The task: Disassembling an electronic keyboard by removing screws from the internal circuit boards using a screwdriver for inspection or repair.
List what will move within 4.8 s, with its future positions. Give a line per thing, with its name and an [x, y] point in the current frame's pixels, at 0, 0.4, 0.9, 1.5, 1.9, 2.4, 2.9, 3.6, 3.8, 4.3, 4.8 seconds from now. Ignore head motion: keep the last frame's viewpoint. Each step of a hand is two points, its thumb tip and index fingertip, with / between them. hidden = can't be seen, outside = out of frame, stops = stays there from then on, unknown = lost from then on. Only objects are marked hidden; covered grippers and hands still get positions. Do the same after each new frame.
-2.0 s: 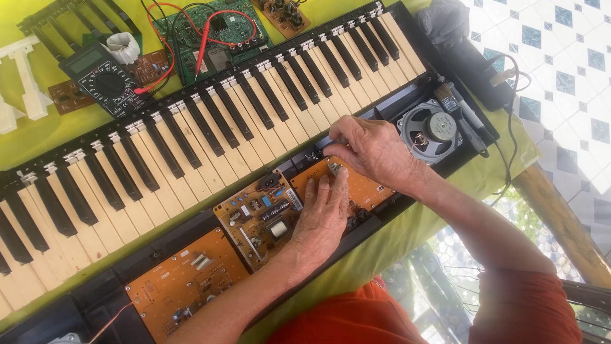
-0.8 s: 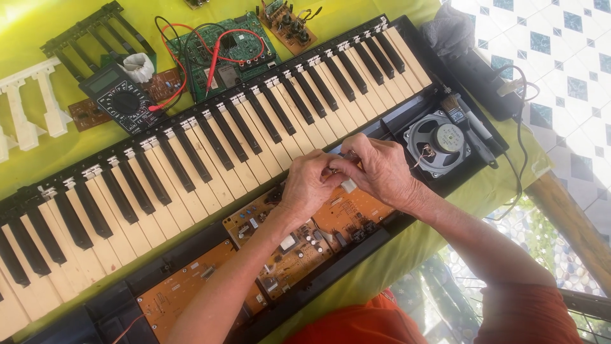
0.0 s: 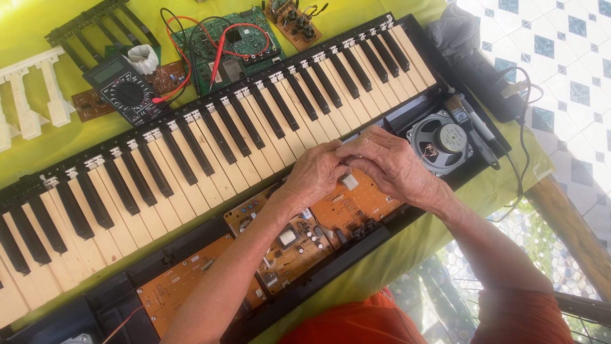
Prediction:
clear-handled screwdriver with brass cap: [355, 158] [358, 159] [355, 159] [353, 158] [347, 160] [300, 164] [283, 184] [283, 194] [281, 192] [273, 176] [285, 174]
left hand: [352, 167]/[350, 169] [355, 168]/[349, 169] [354, 172]/[347, 174] [352, 170]/[348, 173] [352, 173]/[345, 177] [319, 171]/[323, 166] [303, 189]/[307, 183] [300, 196]/[302, 194] [299, 198]/[302, 195] [284, 182]/[293, 183] [311, 185]/[315, 182]
right hand: [343, 159]/[336, 155] [339, 170]/[340, 154] [343, 170]/[346, 157] [336, 168]/[343, 156] [335, 167]/[339, 158] [325, 165]/[330, 164] [318, 164]/[325, 167] [318, 166]/[324, 169] [319, 166]/[324, 168] [324, 159]/[326, 163] [318, 181]/[316, 176]

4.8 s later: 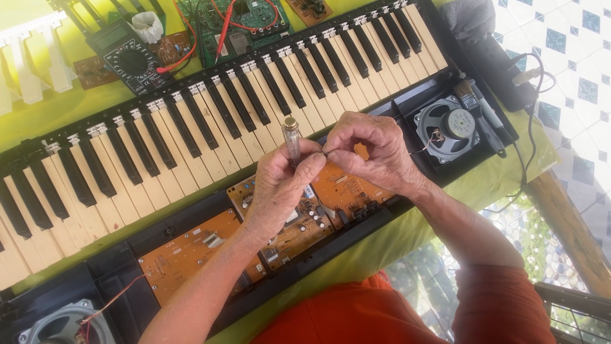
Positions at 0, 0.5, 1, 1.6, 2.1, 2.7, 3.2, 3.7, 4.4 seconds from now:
clear-handled screwdriver with brass cap: [293, 146] [261, 144] [258, 149] [268, 148] [265, 149] [275, 151] [278, 149] [278, 148] [282, 145]
left hand: [319, 158]/[322, 155] [281, 155]/[289, 152] [281, 160]/[290, 156] [290, 159]/[298, 156] [288, 160]/[295, 156] [295, 164]/[303, 159] [299, 163]/[307, 158] [296, 166]/[305, 160] [300, 161]/[311, 156]
right hand: [327, 152]/[325, 148] [314, 159]/[312, 162] [304, 167]/[309, 165] [304, 169]/[312, 173] [303, 167]/[313, 168] [306, 163]/[316, 169] [311, 160]/[314, 164] [301, 166]/[311, 167] [305, 162]/[306, 161]

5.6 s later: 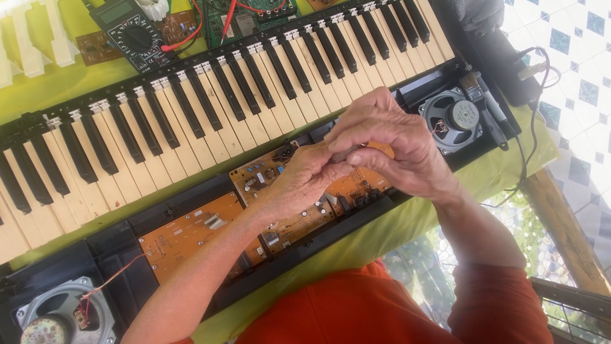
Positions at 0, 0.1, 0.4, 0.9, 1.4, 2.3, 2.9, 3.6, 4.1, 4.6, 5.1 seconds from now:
clear-handled screwdriver with brass cap: [344, 155] [346, 155] [358, 154] [360, 156] [356, 154] [352, 153] [350, 155] [338, 146] [334, 143] stops
left hand: [353, 170]/[367, 144] [355, 163]/[357, 162] [366, 164]/[370, 160] [308, 160]/[306, 159] [308, 159]/[310, 155] [309, 158]/[308, 155] [311, 154]/[308, 152] [312, 151]/[306, 158] [311, 155]/[305, 160] [311, 157]/[306, 156] [314, 158]/[308, 154]
right hand: [349, 161]/[336, 148] [343, 165]/[333, 145] [348, 172]/[341, 148] [359, 161]/[358, 149] [355, 155]/[353, 147] [352, 156]/[350, 146] [348, 157]/[347, 147] [328, 150]/[333, 138] [321, 147]/[329, 133] [324, 148]/[327, 134] [327, 148]/[335, 132]

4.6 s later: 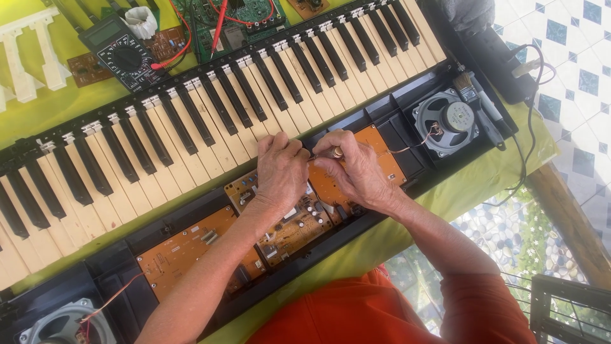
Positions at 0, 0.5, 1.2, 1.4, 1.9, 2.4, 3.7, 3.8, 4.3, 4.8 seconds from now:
clear-handled screwdriver with brass cap: [328, 154] [330, 152] [331, 159] [334, 161] [336, 162] [333, 147] [303, 163] [303, 161] [304, 156] [304, 152]
left hand: [307, 166]/[301, 166] [309, 167]/[303, 164] [306, 170]/[301, 165] [304, 170]/[301, 167] [297, 176]/[301, 171] [297, 175]/[300, 171] [293, 171]/[294, 172] stops
right hand: [316, 160]/[319, 146] [320, 160]/[326, 144] [324, 164]/[325, 149] [326, 167]/[328, 152] [334, 165]/[342, 152] [334, 156]/[322, 147] [307, 169]/[311, 157] [307, 168]/[311, 158] [303, 162]/[312, 160] [305, 161]/[309, 158]

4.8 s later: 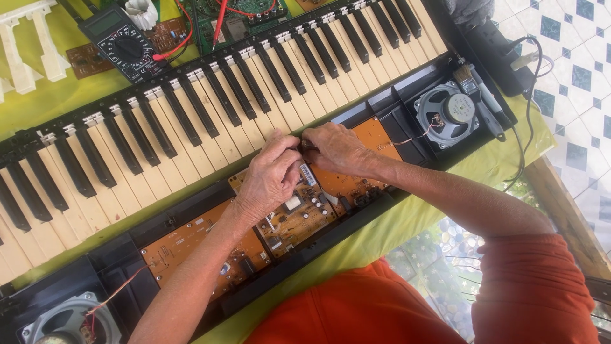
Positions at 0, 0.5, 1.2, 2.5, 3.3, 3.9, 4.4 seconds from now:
clear-handled screwdriver with brass cap: [306, 144] [307, 155] stops

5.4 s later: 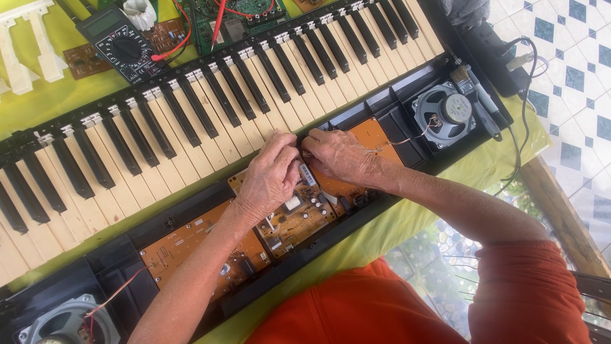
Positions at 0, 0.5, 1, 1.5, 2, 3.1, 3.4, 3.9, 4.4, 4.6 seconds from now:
clear-handled screwdriver with brass cap: [306, 155] [306, 143] [306, 144] [307, 143] [313, 136] [362, 164] [354, 175] [355, 174] [359, 181] [401, 165]
left hand: [297, 161]/[296, 157] [297, 161]/[296, 161] [332, 202]/[315, 183] [335, 216]/[319, 178] [330, 213]/[319, 178] [302, 169]/[302, 161] [292, 176]/[297, 161] [289, 167]/[288, 166] [292, 166]/[290, 170] [286, 168]/[288, 175]
right hand: [311, 158]/[311, 152] [306, 152]/[307, 151] [308, 155]/[307, 149] [304, 154]/[302, 148] [309, 144]/[312, 147] [355, 175]/[354, 166] [355, 185]/[351, 176] [367, 175]/[356, 171] [366, 182]/[356, 179] [406, 160]/[388, 159]

